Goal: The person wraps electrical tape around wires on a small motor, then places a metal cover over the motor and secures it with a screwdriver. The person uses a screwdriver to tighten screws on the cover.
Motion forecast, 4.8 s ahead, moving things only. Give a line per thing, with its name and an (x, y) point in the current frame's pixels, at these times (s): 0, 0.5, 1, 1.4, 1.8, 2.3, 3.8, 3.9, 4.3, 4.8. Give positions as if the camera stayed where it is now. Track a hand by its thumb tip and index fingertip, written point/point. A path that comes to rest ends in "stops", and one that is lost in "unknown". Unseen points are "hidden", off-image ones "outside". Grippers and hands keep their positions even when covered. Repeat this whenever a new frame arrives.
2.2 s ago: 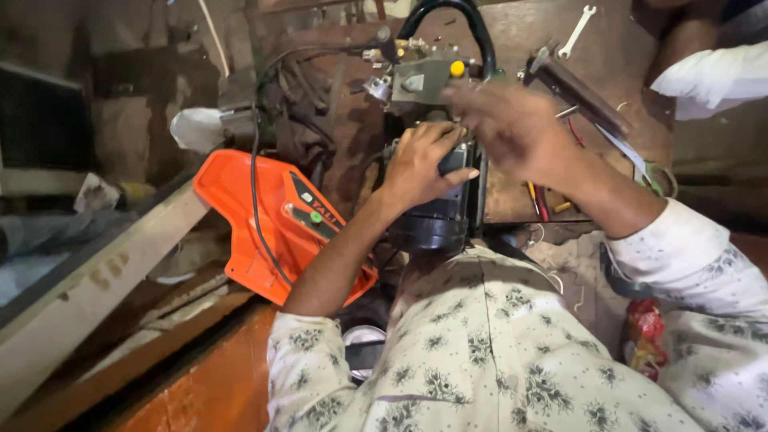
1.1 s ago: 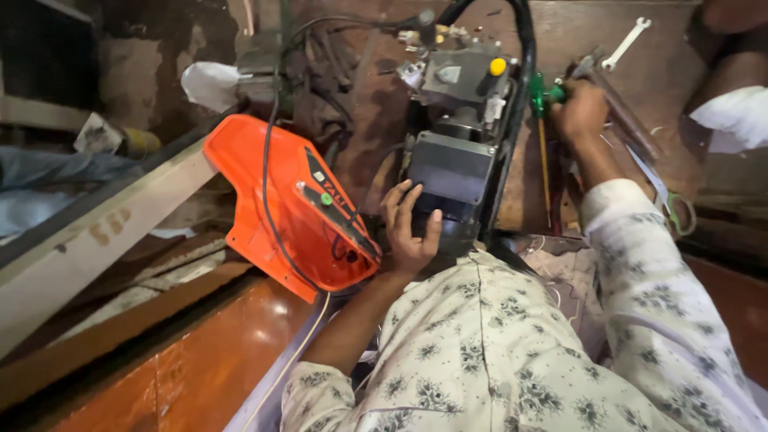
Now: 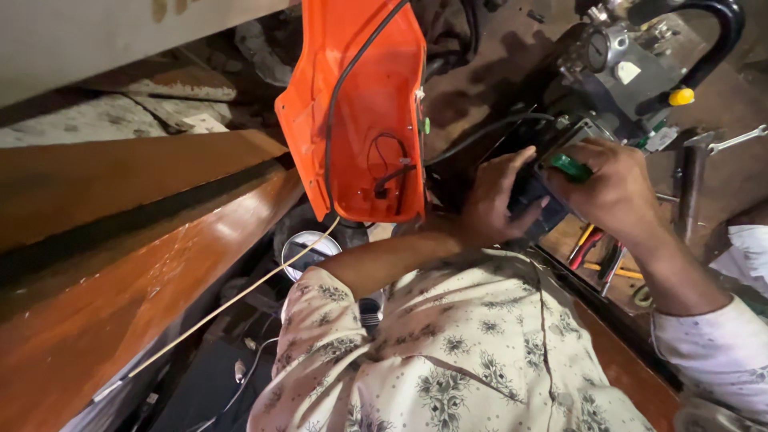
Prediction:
short green-handled screwdriver: (569, 167) (553, 168) (687, 174) (655, 195) (627, 181) (622, 176) hidden (606, 172) (525, 165) (457, 159)
left hand: (543, 199)/(528, 148) (542, 199)/(529, 150) (541, 183)/(537, 156) (543, 176)/(543, 160) (542, 174)/(543, 160) (541, 175)/(544, 160) (544, 179)/(545, 158) (543, 178)/(544, 158) (546, 176)/(547, 155) (495, 174)/(502, 165)
right hand: (549, 175)/(553, 159) (547, 176)/(552, 165) (639, 173)/(657, 152) (655, 195)/(712, 189) (624, 183)/(673, 179) (608, 177)/(664, 157) (592, 184)/(615, 132) (589, 184)/(621, 131) (597, 173)/(607, 141) (755, 148)/(751, 109)

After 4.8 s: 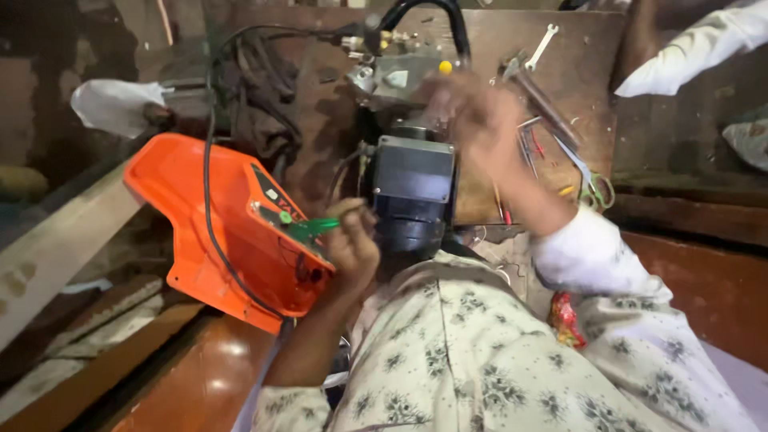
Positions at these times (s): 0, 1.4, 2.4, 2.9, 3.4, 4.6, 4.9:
short green-handled screwdriver: (317, 226) (367, 211) (386, 201) (401, 205) (534, 186) hidden hidden
small cover screw: hidden (456, 195) (448, 204) (442, 204) (446, 202) stops
left hand: (353, 216)/(357, 204) (381, 217)/(389, 209) (391, 209)/(397, 203) (404, 213)/(412, 202) (453, 205)/(437, 182) (453, 208)/(450, 201) (453, 207)/(449, 198)
right hand: (453, 99)/(428, 79) (478, 200)/(459, 191) (452, 204)/(451, 195) (446, 202)/(456, 195) (542, 179)/(555, 155) (475, 228)/(474, 195) (479, 218)/(468, 193)

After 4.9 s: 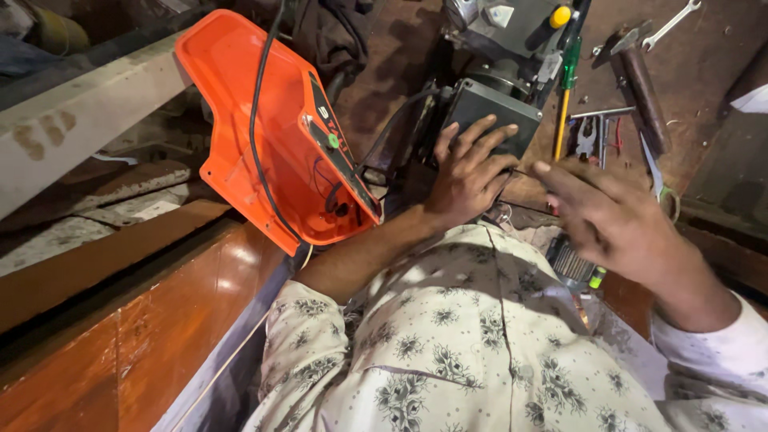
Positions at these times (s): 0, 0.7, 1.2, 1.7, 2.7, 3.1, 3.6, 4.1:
short green-handled screwdriver: hidden (551, 180) hidden hidden (450, 173) (494, 208) (510, 204) (490, 193)
right hand: (546, 195)/(547, 164) (546, 192)/(558, 150) (537, 221)/(526, 182) (524, 224)/(507, 187) (641, 67)/(641, 67) (519, 83)/(519, 68) (475, 79)/(468, 64) (477, 81)/(478, 72)

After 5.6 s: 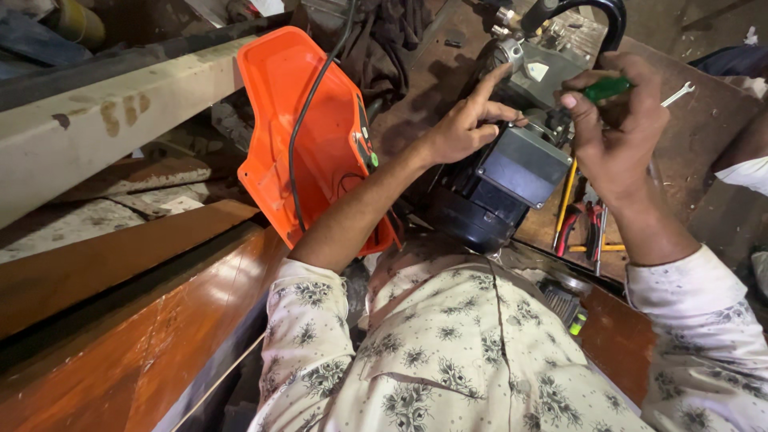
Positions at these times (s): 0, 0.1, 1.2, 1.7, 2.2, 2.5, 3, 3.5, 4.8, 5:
short green-handled screwdriver: (596, 91) (593, 95) (569, 89) (563, 90) (552, 89) (557, 89) (592, 64) (695, 148) (680, 189) (648, 201)
left hand: (495, 132)/(506, 61) (493, 131)/(504, 60) (489, 135)/(510, 66) (524, 121)/(527, 111) (520, 120)/(525, 110) (521, 122)/(526, 110) (497, 117)/(496, 107) (475, 138)/(491, 123) (473, 138)/(461, 134) (468, 142)/(479, 133)
right hand: (570, 97)/(605, 67) (564, 99)/(597, 62) (548, 97)/(566, 43) (547, 96)/(562, 54) (555, 94)/(542, 74) (550, 89)/(544, 66) (575, 65)/(587, 35) (712, 143)/(741, 127) (715, 178)/(742, 171) (688, 191)/(705, 189)

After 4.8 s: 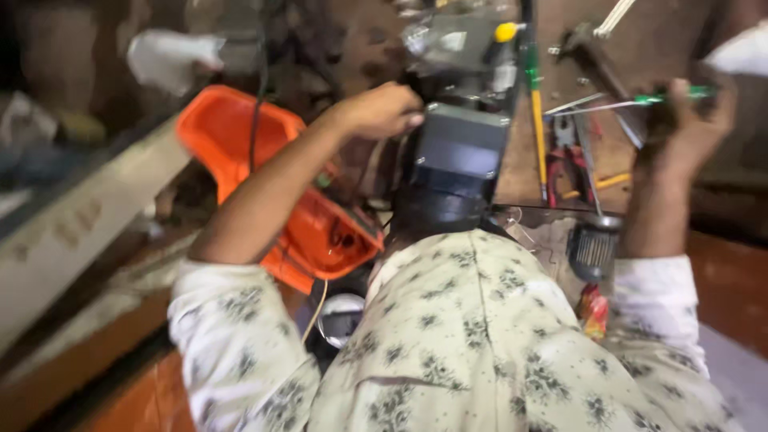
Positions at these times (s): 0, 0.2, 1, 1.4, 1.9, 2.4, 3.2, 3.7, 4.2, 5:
short green-handled screwdriver: (648, 100) (622, 122) (646, 154) (638, 148) (618, 149) stops
white wire connector: (504, 77) (504, 77) (504, 77) (504, 77) (504, 77) (504, 77) (531, 78) (518, 80) stops
left hand: (416, 123)/(406, 122) (406, 130)/(415, 118) (401, 138)/(423, 107) (379, 128)/(404, 116) (403, 125)/(414, 112) (413, 132)/(430, 106) (431, 314)/(424, 305) (413, 275)/(410, 265) (439, 263)/(435, 256) (408, 271)/(412, 260)
right hand: (672, 79)/(701, 62) (654, 101)/(674, 91) (694, 141)/(706, 138) (690, 148)/(693, 151) (650, 151)/(685, 147) (617, 161)/(635, 151) (519, 81)/(515, 76) (627, 103)/(629, 93) (574, 215)/(565, 203) (548, 259)/(551, 264)

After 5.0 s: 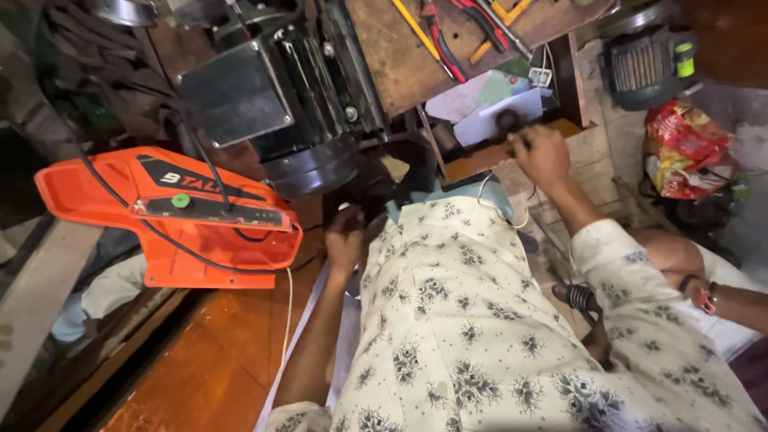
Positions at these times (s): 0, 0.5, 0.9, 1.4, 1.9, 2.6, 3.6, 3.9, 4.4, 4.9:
roll of black electrical tape: (509, 121) (507, 105) (477, 119) (388, 172) (405, 140) (414, 69) hidden hidden hidden hidden
left hand: (359, 221)/(360, 207) (368, 224)/(367, 215) (416, 201)/(390, 157) (428, 184)/(338, 107) (426, 152)/(335, 75) (455, 127)/(395, 21) outside outside outside (258, 3)/outside
right hand: (503, 134)/(513, 136) (484, 107)/(486, 99) (462, 121)/(455, 110) (431, 193)/(410, 146) (450, 153)/(446, 123) (440, 90)/outside outside outside outside outside

